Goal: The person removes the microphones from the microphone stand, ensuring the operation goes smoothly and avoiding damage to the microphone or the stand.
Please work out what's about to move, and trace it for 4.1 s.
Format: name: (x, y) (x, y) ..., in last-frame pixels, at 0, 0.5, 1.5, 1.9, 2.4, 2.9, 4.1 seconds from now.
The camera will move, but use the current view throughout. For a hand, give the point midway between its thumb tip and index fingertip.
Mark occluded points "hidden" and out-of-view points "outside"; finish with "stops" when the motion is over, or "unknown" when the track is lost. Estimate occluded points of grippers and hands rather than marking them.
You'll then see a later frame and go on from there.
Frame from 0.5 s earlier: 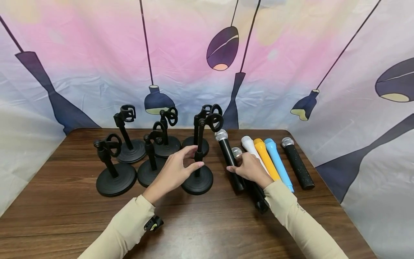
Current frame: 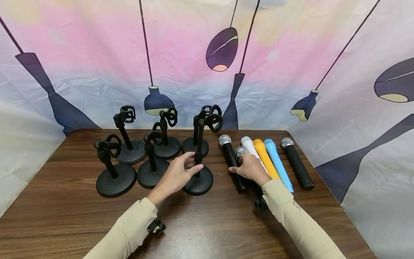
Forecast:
right hand: (230, 170) (231, 168) (220, 148) (199, 153) (192, 155) (192, 155) (194, 161)

